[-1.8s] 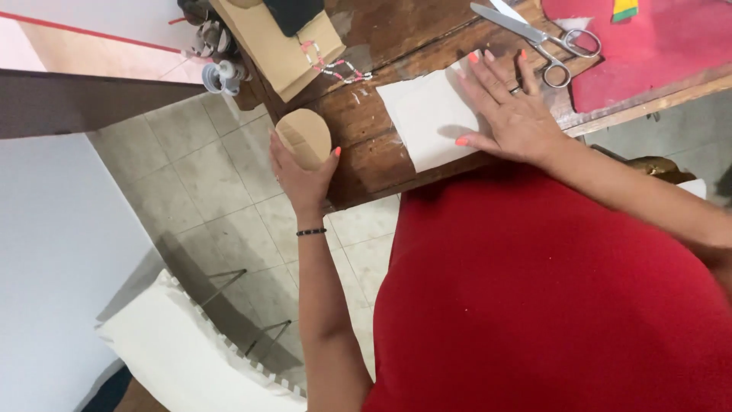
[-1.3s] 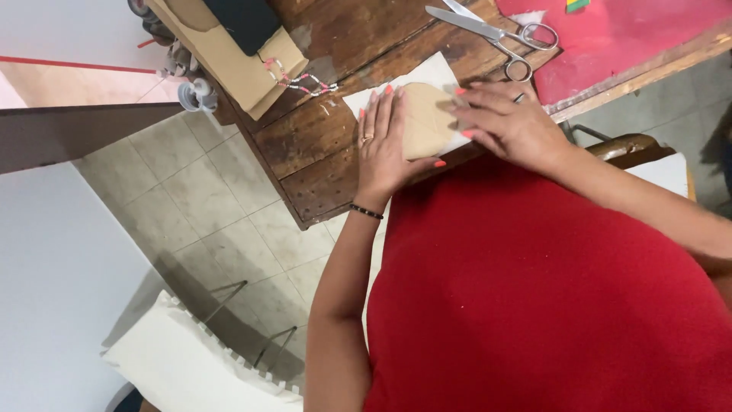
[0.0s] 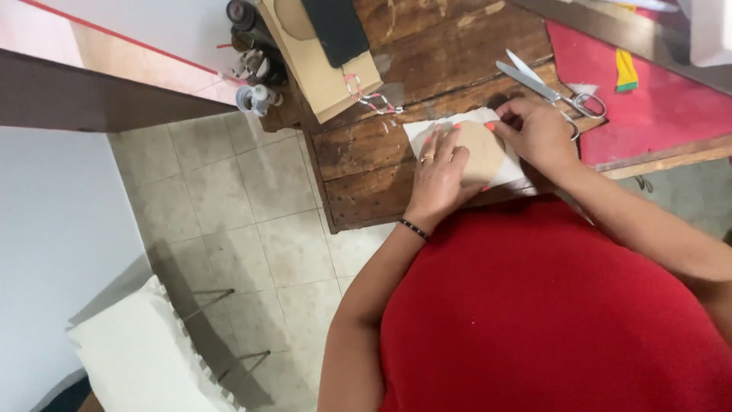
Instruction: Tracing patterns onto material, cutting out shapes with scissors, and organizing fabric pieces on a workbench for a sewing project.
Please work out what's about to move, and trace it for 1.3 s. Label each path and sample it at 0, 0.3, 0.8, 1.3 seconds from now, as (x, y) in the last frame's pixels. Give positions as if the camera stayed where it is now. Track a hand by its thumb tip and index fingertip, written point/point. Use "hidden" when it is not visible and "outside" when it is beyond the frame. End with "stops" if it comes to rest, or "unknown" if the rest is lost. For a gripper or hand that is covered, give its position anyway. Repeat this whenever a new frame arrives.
round cardboard template: (471, 153) (475, 153) (394, 148) (354, 168)
cream canvas rectangle: (463, 149) (474, 146) (481, 146) (481, 146)
left hand: (486, 186)/(464, 149) (488, 191)/(467, 140) (421, 172)/(383, 123) (469, 175)/(446, 135)

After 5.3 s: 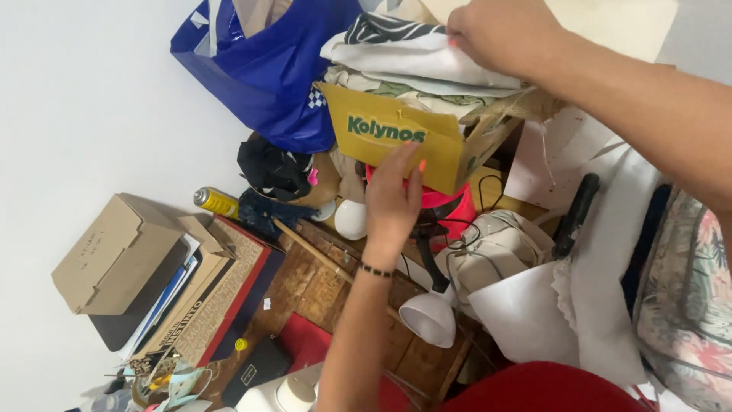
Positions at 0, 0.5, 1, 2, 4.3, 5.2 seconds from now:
white interfacing strip: (412, 63) (419, 47) (429, 27) (426, 24) hidden (407, 1)
cream fabric scrap: hidden hidden hidden (308, 9) (387, 85) (387, 85)
bunch of assorted fabric scraps: (417, 78) (434, 58) (451, 38) (448, 81) (471, 54) (493, 43)
left hand: (418, 167)/(417, 144) (476, 103)/(445, 76) (486, 91)/(441, 33) outside/(238, 4) (398, 22)/(396, 32) (414, 85)/(420, 81)

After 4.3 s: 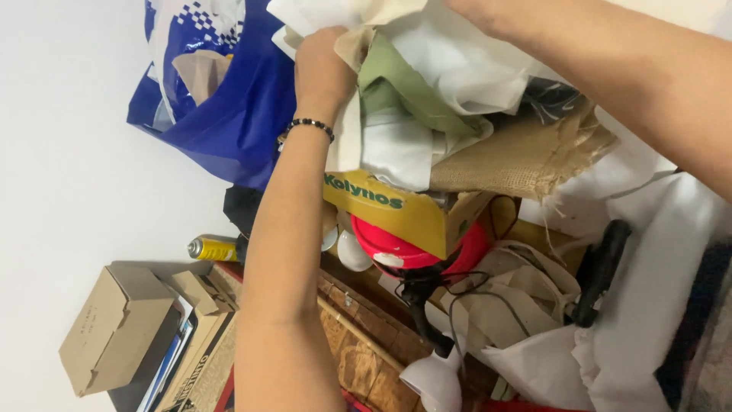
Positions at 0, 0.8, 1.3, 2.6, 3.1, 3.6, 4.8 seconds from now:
white interfacing strip: hidden (324, 68) (197, 160) outside outside outside outside
bunch of assorted fabric scraps: (440, 80) (440, 106) (348, 219) hidden hidden hidden hidden
left hand: (349, 53)/(348, 64) (373, 130)/(384, 118) (64, 261)/(152, 237) outside outside outside outside

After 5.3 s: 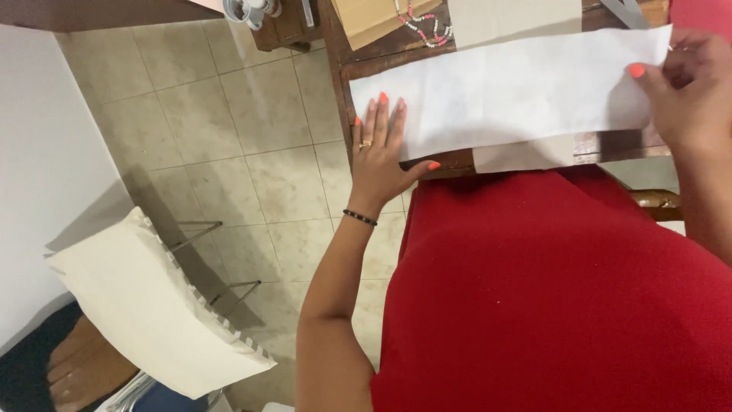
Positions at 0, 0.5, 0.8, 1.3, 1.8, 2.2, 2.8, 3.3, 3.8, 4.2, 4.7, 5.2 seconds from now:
metal scissors: (629, 15) (629, 15) (629, 15) (629, 15) (660, 32) (681, 45) (675, 52) (642, 108) (646, 102) (612, 68) (522, 78) (549, 142)
white interfacing strip: (511, 92) (513, 86) (523, 80) (530, 75) (534, 74) (554, 60) (450, 104) (372, 145) (492, 104) (512, 137) (411, 169) (416, 159)
left hand: (441, 166)/(402, 104) (415, 176)/(377, 119) (406, 161)/(379, 127) (429, 171)/(431, 142) (443, 112)/(421, 69) (451, 81)/(436, 74) (364, 181)/(339, 165) (290, 206)/(266, 172) (588, 130)/(559, 142) (479, 168)/(472, 111) (337, 164)/(329, 177) (354, 161)/(350, 180)

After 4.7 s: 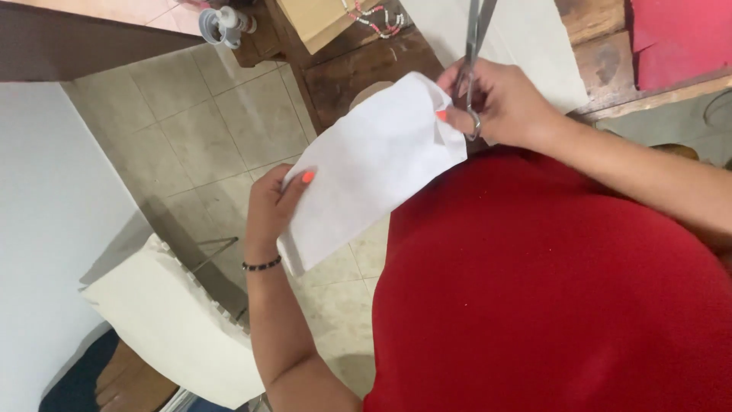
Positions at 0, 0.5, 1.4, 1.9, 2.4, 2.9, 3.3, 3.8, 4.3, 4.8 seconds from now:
cream canvas rectangle: (515, 40) (515, 40) (515, 40) (515, 40) (454, 44) (450, 76) (438, 67) (448, 56) (453, 32) (453, 32)
metal scissors: (470, 63) (513, 122) (446, 168) (441, 168) (563, 123) (503, 153) (399, 29) outside (689, 9) (616, 105)
white interfacing strip: (372, 169) (382, 158) (377, 150) (376, 154) (414, 154) (281, 209) (290, 255) (311, 261) (473, 159) (473, 73)
left hand: (307, 173)/(304, 187) (327, 168)/(328, 186) (326, 160)/(346, 154) (334, 168)/(342, 154) (339, 185)/(357, 168) (240, 238)/(259, 228) (270, 267)/(289, 248) (307, 264)/(321, 237) (451, 152)/(487, 123) (404, 66)/(417, 63)
right hand: (444, 115)/(452, 95) (507, 171)/(515, 152) (479, 200)/(493, 204) (462, 210)/(474, 196) (539, 159)/(559, 125) (532, 142)/(522, 137) (444, 25)/(423, 18) (467, 27)/(483, 1) (625, 46)/(646, 36) (583, 164)/(579, 146)

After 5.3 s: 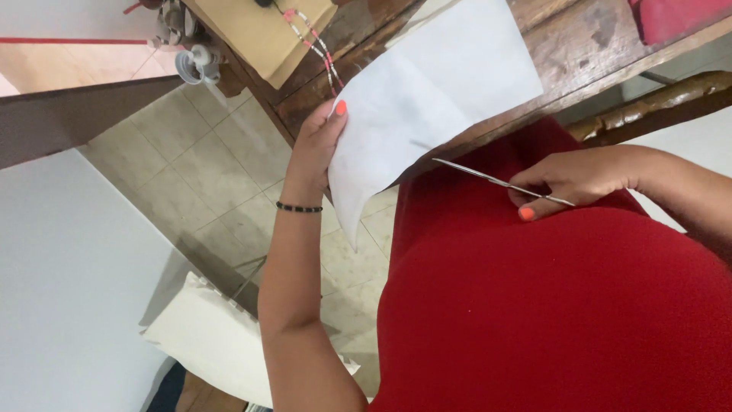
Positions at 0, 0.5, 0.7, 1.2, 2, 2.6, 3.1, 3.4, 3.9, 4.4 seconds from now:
metal scissors: (501, 183) (451, 167) (453, 164) (450, 162) (454, 160) (443, 142) (428, 123) (415, 109) outside outside
white interfacing strip: (423, 103) (426, 107) (423, 108) (423, 107) (422, 111) (420, 116) (410, 110) (371, 166) (400, 51) outside
left hand: (347, 106)/(362, 100) (349, 110)/(360, 95) (349, 109)/(359, 93) (349, 107)/(360, 91) (354, 115)/(365, 98) (358, 120)/(370, 103) (360, 121)/(371, 106) (361, 131)/(375, 120) unknown
right hand: (515, 218)/(541, 214) (453, 211)/(463, 208) (456, 210)/(468, 206) (451, 207)/(464, 206) (455, 204)/(470, 204) (446, 185)/(463, 186) (428, 160)/(449, 164) (418, 149)/(441, 150) (642, 42)/(638, 9) outside

